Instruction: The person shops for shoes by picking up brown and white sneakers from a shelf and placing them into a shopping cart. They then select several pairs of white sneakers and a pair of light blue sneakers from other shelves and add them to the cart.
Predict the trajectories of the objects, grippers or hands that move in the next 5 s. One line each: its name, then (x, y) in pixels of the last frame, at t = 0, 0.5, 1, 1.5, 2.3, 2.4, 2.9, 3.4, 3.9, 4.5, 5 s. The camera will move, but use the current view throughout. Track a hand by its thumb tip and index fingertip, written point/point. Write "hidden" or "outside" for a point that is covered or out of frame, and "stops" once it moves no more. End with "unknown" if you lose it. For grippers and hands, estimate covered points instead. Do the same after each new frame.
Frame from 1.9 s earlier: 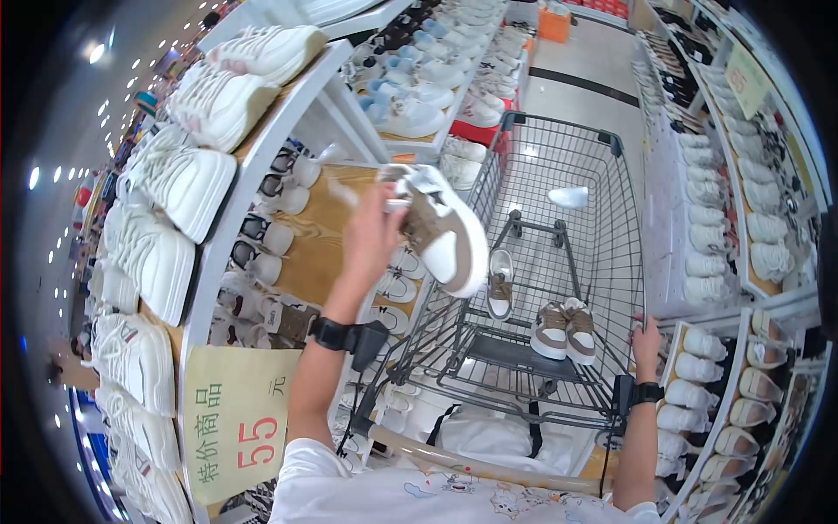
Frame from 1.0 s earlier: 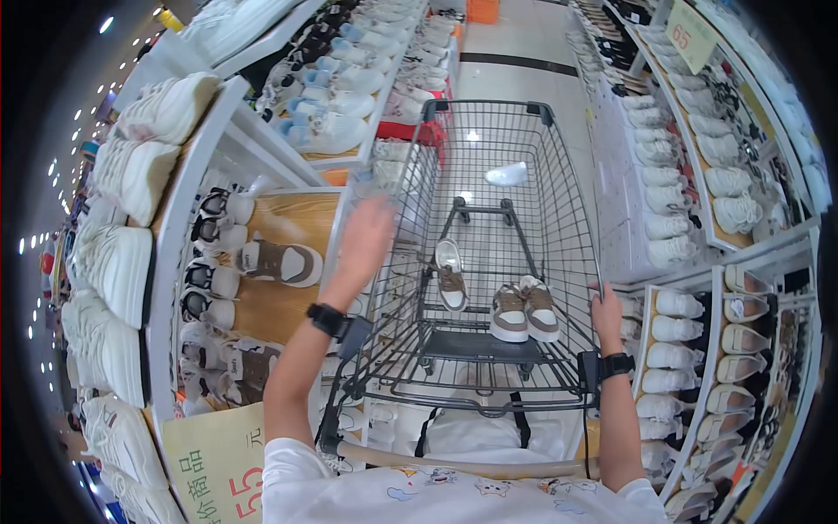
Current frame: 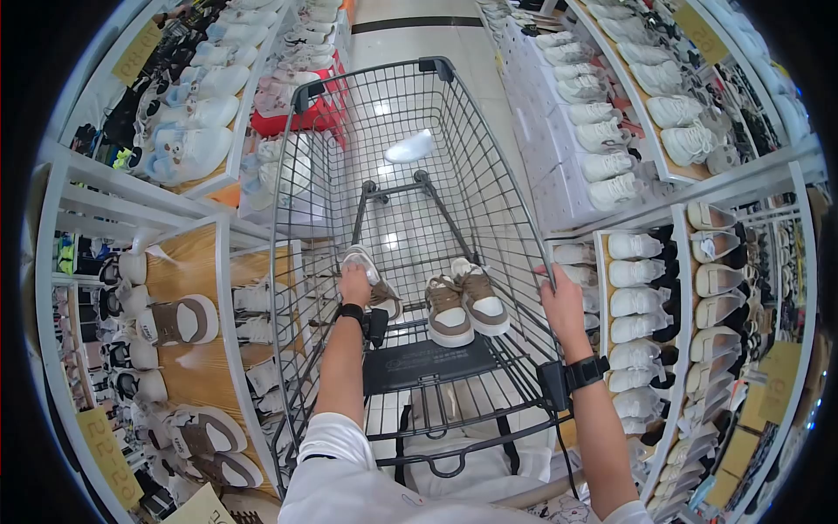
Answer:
brown and white sneaker: (179, 321) (179, 321) (179, 321) (179, 321) (179, 321) (179, 321) (179, 321) (179, 321) (185, 323) (186, 322) (186, 338)
brown and white sneaker: (375, 284) (382, 299) (388, 308) (389, 309) (362, 297) (310, 328) (180, 412) (186, 394) (194, 393) stops
metal shopping cart: (409, 262) (420, 272) (429, 282) (429, 280) (394, 290) (398, 290) (399, 286) (394, 277) (389, 273) (387, 273) (380, 278)
left hand: (370, 290)/(362, 270) (391, 306)/(372, 280) (381, 322)/(369, 309) (380, 317)/(377, 305) (338, 311)/(332, 302) (284, 344)/(274, 337) (151, 391)/(147, 387) (155, 379)/(150, 374) (154, 331)/(141, 332) (153, 331)/(140, 324) (156, 347)/(143, 335)
right hand: (549, 283)/(544, 272) (551, 296)/(548, 285) (561, 300)/(557, 290) (559, 297)/(555, 286) (551, 278)/(543, 267) (551, 274)/(542, 264) (549, 268)/(541, 260) stops

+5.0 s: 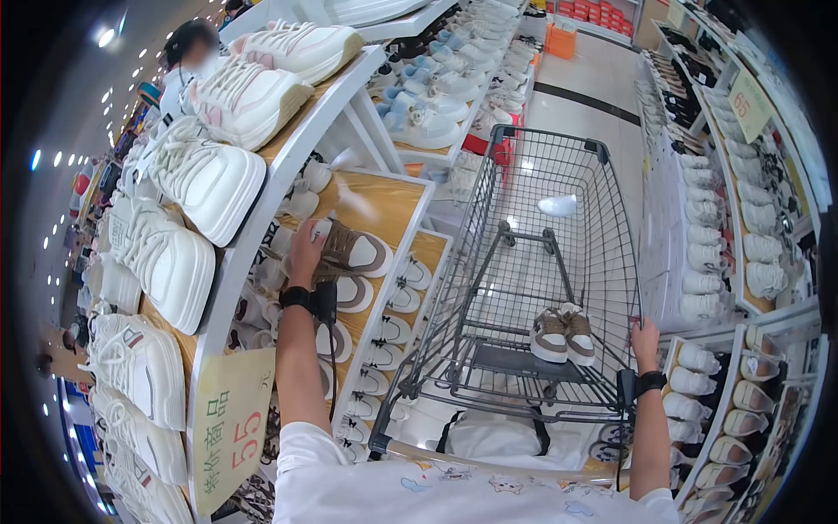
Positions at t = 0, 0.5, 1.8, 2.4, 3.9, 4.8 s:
pair of brown and white sneakers: (563, 334) (563, 334) (553, 338) (558, 322) (367, 218) (377, 190)
metal shopping cart: (528, 286) (537, 290) (551, 285) (550, 276) (487, 213) (507, 204)
left hand: (323, 237)/(317, 223) (314, 236)/(306, 224) (404, 413)/(401, 405) (402, 401)/(403, 397) (458, 394)/(453, 380) (456, 378)/(458, 365)
right hand: (639, 324)/(637, 320) (635, 322)/(637, 322) (551, 315)/(559, 309) (561, 292)/(569, 298) (331, 196)/(325, 182) (362, 223)/(348, 207)

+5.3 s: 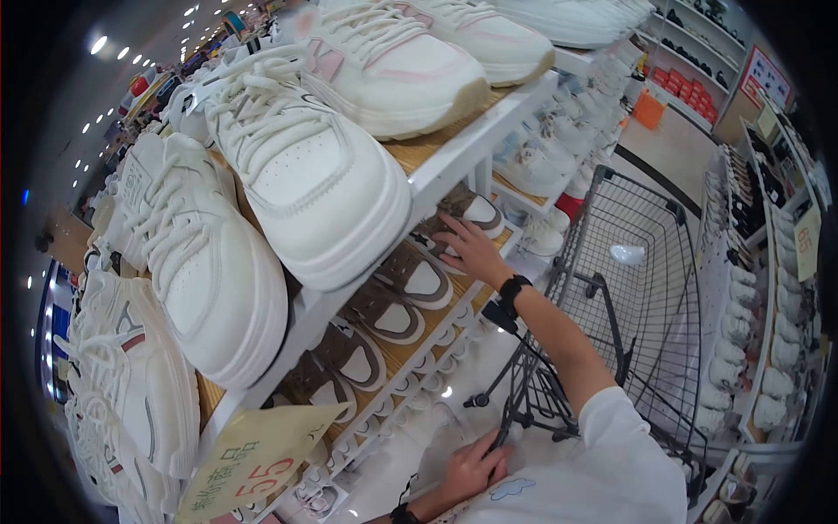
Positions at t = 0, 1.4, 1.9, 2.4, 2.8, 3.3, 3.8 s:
metal shopping cart: (615, 314) hidden hidden (633, 357) (627, 340) (615, 331) (602, 327)

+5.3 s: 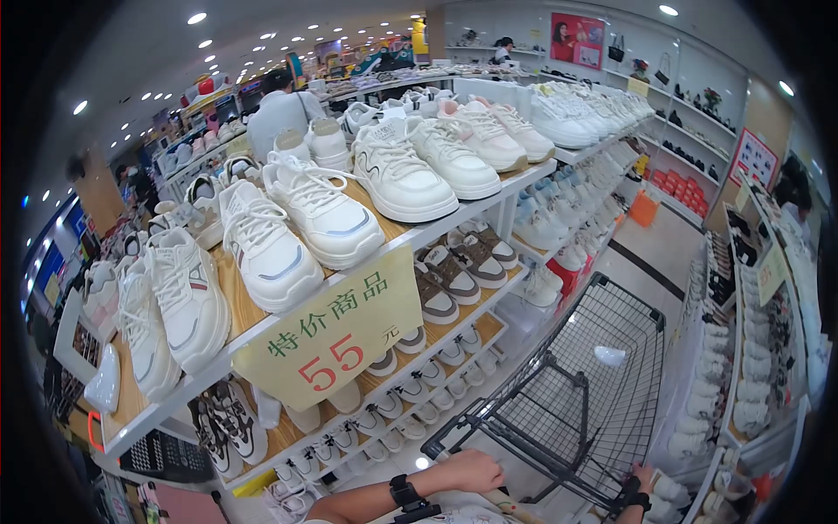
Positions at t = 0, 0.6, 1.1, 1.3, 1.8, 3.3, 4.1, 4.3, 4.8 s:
metal shopping cart: (576, 400) (558, 436) (571, 471) (569, 481) (551, 499) (475, 505) stops
pair of white sneakers with red stripe: (170, 304) (170, 304) (170, 304) (170, 304) (170, 304) (181, 317) (171, 324) (182, 315) (187, 313)
left hand: (502, 478)/(484, 480) (458, 522)/(447, 519) outside outside outside (152, 289)/(142, 260) (123, 269)/(124, 259) (142, 275)/(143, 269) (151, 278)/(149, 273)
right hand: (635, 464)/(637, 464) (610, 503)/(609, 503) (612, 519)/(610, 520) outside outside outside stops

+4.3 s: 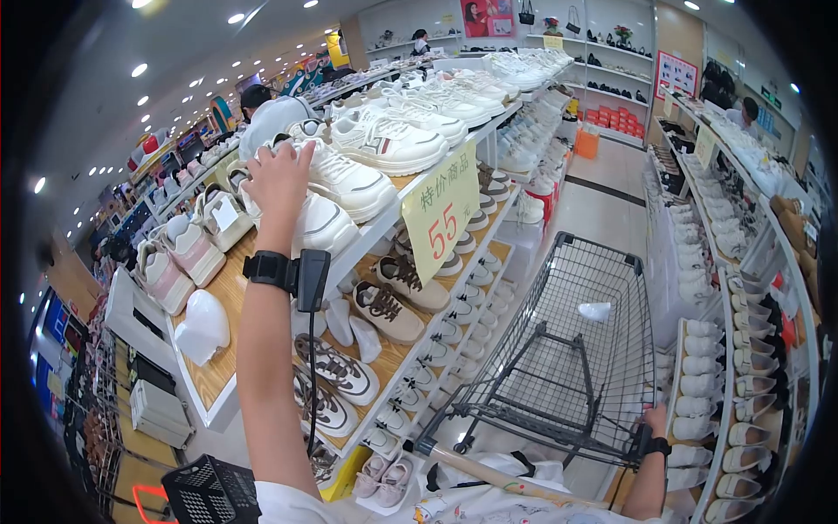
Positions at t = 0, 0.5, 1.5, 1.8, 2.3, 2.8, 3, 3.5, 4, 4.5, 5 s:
metal shopping cart: (566, 356) (565, 354) (570, 355) (572, 355) (573, 353) (578, 351) (594, 364) (596, 357) (607, 352) (609, 341) (604, 336)
pair of white sneakers with red stripe: (330, 196) (331, 197) (331, 197) (333, 196) (360, 180) (545, 265) (605, 336) (618, 385) (593, 411) (590, 404) (582, 401)
left hand: (310, 148)/(289, 159) (309, 158)/(298, 161) (305, 150)/(290, 161) (303, 147)/(289, 158) (305, 128)/(300, 138) (486, 161)/(474, 175) (604, 258)/(594, 263) (634, 353)/(628, 353) (610, 383)/(602, 385) (594, 382)/(590, 384) (577, 398)/(560, 387)
right hand: (651, 410)/(647, 407) (651, 409)/(646, 406) (648, 403)/(649, 406) (649, 402)/(651, 406) (648, 402)/(650, 405) (651, 404)/(652, 407) (651, 405)/(651, 409) (650, 409)/(648, 410) (650, 403)/(650, 408) (652, 393)/(651, 397) (651, 385)/(650, 387)

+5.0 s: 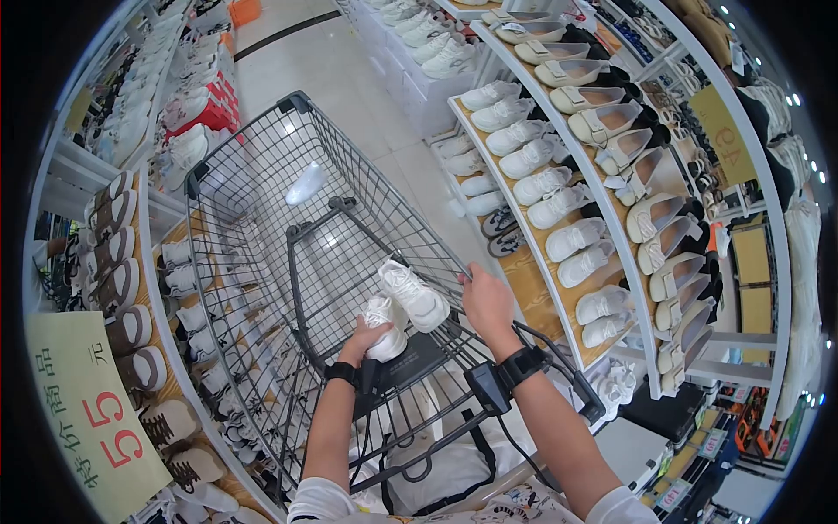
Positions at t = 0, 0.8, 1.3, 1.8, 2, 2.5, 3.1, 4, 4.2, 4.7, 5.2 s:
metal shopping cart: (340, 275) (338, 287) (325, 305) (312, 324) (313, 316) (315, 320) (329, 318) (342, 338) (341, 343) (357, 329) (354, 332)
pair of white sneakers with light blue trim: hidden hidden hidden hidden hidden hidden hidden hidden hidden (315, 415) (346, 381)
left hand: (391, 325)/(365, 313) (399, 320)/(360, 314) (352, 332)/(342, 324) (131, 523)/(122, 516) unknown
right hand: (467, 280)/(469, 278) (466, 282)/(470, 283) (464, 287)/(469, 284) (461, 284)/(468, 274) (462, 275)/(468, 270) (473, 288)/(479, 283) (485, 302)/(491, 298) (494, 306)/(492, 302) stops

